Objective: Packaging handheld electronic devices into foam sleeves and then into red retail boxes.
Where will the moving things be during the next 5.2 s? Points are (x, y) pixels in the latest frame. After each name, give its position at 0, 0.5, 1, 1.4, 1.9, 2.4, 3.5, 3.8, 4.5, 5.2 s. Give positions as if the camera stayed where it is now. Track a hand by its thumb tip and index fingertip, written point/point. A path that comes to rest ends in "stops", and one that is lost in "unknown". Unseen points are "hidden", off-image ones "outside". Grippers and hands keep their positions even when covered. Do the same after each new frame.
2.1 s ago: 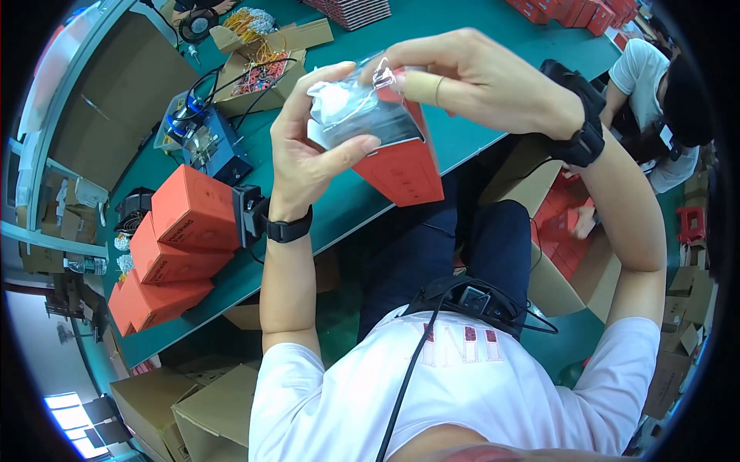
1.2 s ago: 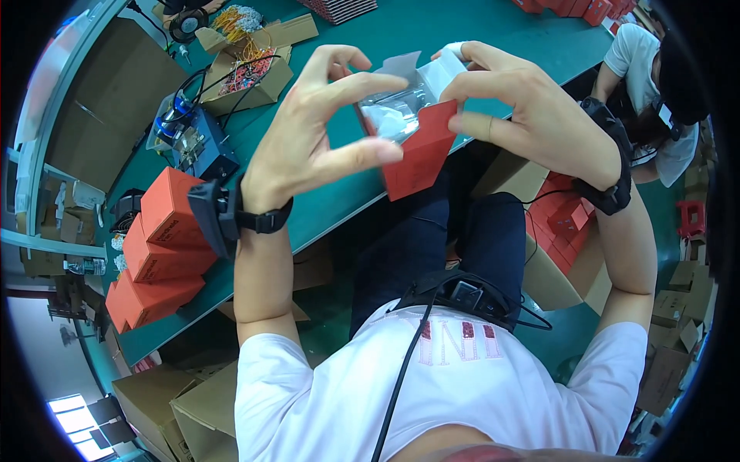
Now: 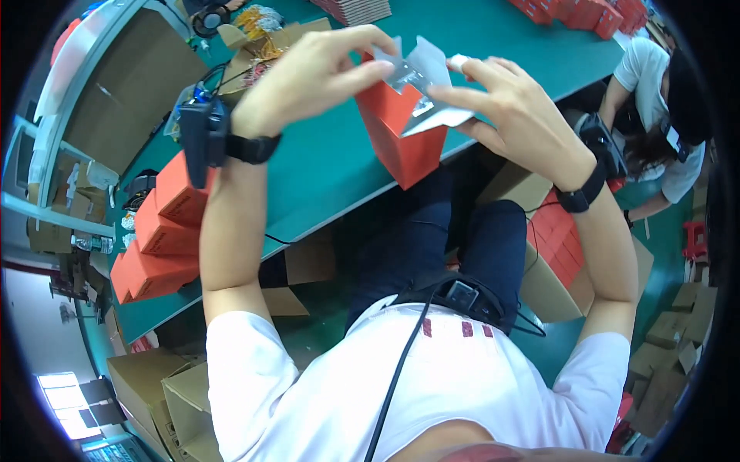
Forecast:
red retail box: (402, 129) (408, 134) (405, 121) (399, 117) (382, 115) (359, 93) (398, 29) stops
red retail box: (182, 191) (182, 191) (182, 191) (182, 191) (182, 191) (182, 191) (220, 185) (275, 171) (338, 153) (321, 123)
left hand: (390, 69)/(387, 61) (400, 81)/(378, 59) (430, 159)/(400, 82) (433, 148)/(381, 76) (318, 88)/(342, 81) (356, 126)/(385, 135) (211, 231)/(278, 194) (214, 173)/(234, 140) (401, 170)/(307, 128) (350, 153)/(272, 93)
right hand: (464, 114)/(434, 89) (448, 110)/(431, 79) (411, 101)/(409, 69) (414, 86)/(400, 64) (492, 128)/outside (381, 103)/(353, 28) (243, 220)/(225, 137) (386, 206)/(362, 140) (386, 137)/(372, 115) (366, 79)/(356, 60)

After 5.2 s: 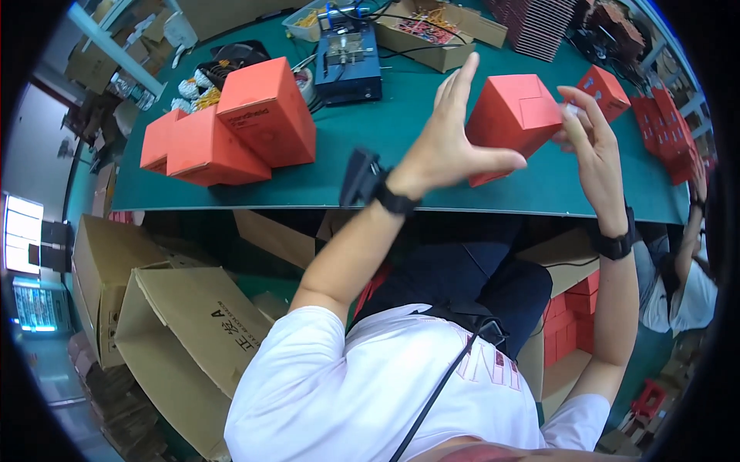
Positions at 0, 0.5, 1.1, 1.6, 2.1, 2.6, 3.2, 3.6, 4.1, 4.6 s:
red retail box: (512, 125) (530, 149) (539, 153) (520, 158) (522, 154) (508, 145) (464, 147) (454, 155) (454, 152) (455, 146)
white foam sleeve: hidden hidden hidden hidden (532, 156) (524, 156) (518, 156) (518, 162) (525, 154) (551, 155)
clear plastic tray: hidden hidden hidden (565, 160) (563, 174) (551, 172) (543, 172) (548, 189) (576, 191) (576, 191)
left hand: (514, 165)/(473, 63) (533, 204)/(537, 99) (537, 191)/(529, 96) (501, 179)/(533, 140) (523, 213)/(520, 137) (529, 180)/(573, 146) (502, 172)/(512, 135) (491, 177)/(506, 141) (497, 178)/(519, 128) (509, 175)/(526, 128)
right hand: (559, 119)/(555, 96) (558, 137)/(568, 140) (583, 147)/(571, 128) (575, 192)/(556, 188) (551, 180)/(562, 144) (555, 143)/(557, 147) (557, 166)/(561, 164) (548, 159)/(551, 153) (535, 128)/(545, 124) (581, 142)/(587, 144)

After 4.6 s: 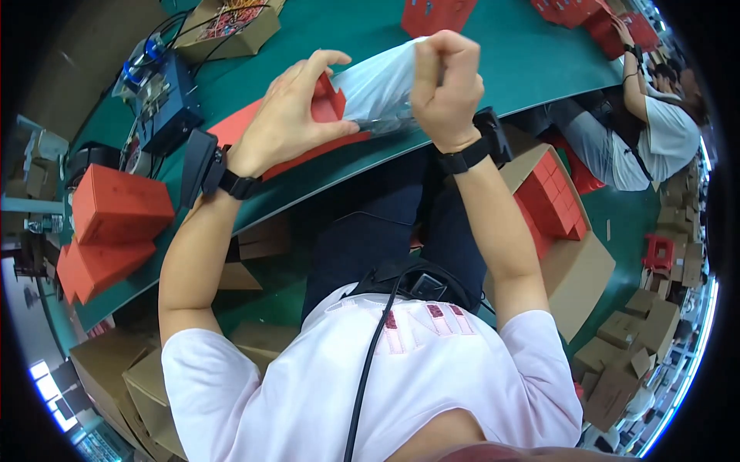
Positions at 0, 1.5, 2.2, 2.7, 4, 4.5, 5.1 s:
red retail box: (277, 129) (235, 188) stops
white foam sleeve: (379, 81) (401, 233) (369, 204) (314, 177) (323, 162) (346, 147) (385, 156)
gray handheld fan: hidden hidden (486, 246) (413, 232) (392, 226) hidden hidden
left hand: (353, 126)/(348, 63) (286, 220)/(321, 182) (214, 179)/(250, 149) (246, 164)/(315, 123) (237, 92)/(310, 67) (372, 168)/(395, 138) (397, 137)/(408, 120)
right hand: (415, 44)/(426, 41) (509, 258)/(498, 252) (434, 265)/(434, 205) (413, 260)/(421, 195) (415, 273)/(434, 223) (474, 180)/(455, 159) (542, 188)/(548, 152)

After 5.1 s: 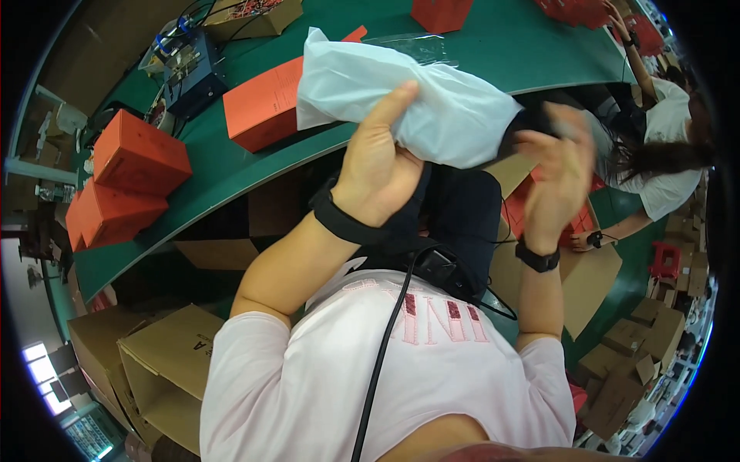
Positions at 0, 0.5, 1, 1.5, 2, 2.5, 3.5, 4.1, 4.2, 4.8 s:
red retail box: (272, 102) (272, 102) (272, 102) (281, 93) (291, 93) (290, 90) (376, 86) (405, 87) (402, 89) (413, 96)
white foam sleeve: (405, 102) (516, 148) (432, 21) (421, 48) (404, 64) (414, 65) (338, 4) hidden hidden hidden
clear plastic tray: (414, 49) (414, 49) (414, 49) (414, 49) (414, 49) (414, 49) (359, 18) (389, 37) (397, 31) (403, 43)
left hand: (415, 86)/(425, 79) (508, 185)/(499, 132) (448, 78)/(420, 27) (353, 79)/(328, 15) (383, 77)/(381, 63) (392, 83)/(376, 39) (349, 73)/(351, 25) (387, 107)/outside (405, 88)/outside (380, 77)/(373, 20)
right hand: (546, 141)/(550, 113) (528, 169)/(506, 135) (475, 58)/outside (467, 54)/(446, 24) (420, 51)/(425, 44) (453, 45)/(464, 52) (444, 27)/outside (410, 53)/(409, 17) (415, 39)/outside (433, 82)/(446, 59)

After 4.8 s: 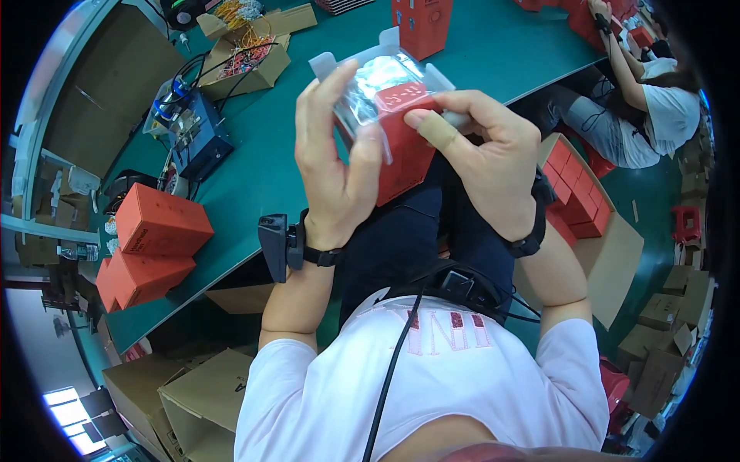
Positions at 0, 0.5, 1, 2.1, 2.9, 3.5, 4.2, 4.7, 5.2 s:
red retail box: (399, 144) (390, 146) (402, 159) (370, 123) (361, 117) (356, 109) (364, 107) (367, 108) (371, 107)
clear plastic tray: (379, 92) (388, 97) (405, 122) hidden hidden hidden hidden hidden hidden
left hand: (365, 129)/(346, 73) (399, 131)/(368, 90) (402, 172)/(317, 87) (359, 155)/(353, 64) (392, 158)/(353, 80) (399, 148)/(309, 69) (407, 144)/(344, 83) (411, 144)/(346, 100) (416, 141)/(348, 102)
right hand: (415, 125)/(424, 97) (429, 169)/(446, 125) (442, 179)/(441, 159) (392, 126)/(398, 90) (368, 106)/(361, 64) (366, 113)/(354, 77) (386, 77)/(361, 60) (391, 80)/(364, 65) (371, 82)/(364, 62)

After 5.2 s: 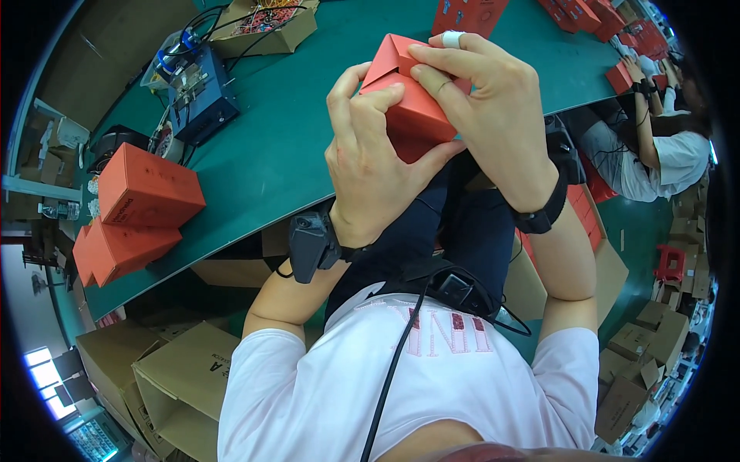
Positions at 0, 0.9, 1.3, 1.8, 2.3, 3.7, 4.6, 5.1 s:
red retail box: (414, 96) (375, 21) (430, 3) outside stops
red retail box: (149, 188) (149, 188) (149, 188) (149, 188) (149, 188) (345, 104) (347, 86) (357, 78)
left hand: (452, 142)/(397, 85) (269, 84)/(293, 78) (159, 150)/(78, 169) (149, 149)/(80, 139) (145, 257)/(97, 307) (341, 127)/(283, 38) (378, 132)/(267, 17) (379, 123)/outside
right hand: (423, 70)/(419, 46) (364, 28)/outside outside (365, 33)/outside (184, 215)/(187, 121) (355, 64)/(323, 46) (318, 62)/(368, 35) (351, 10)/(382, 5)

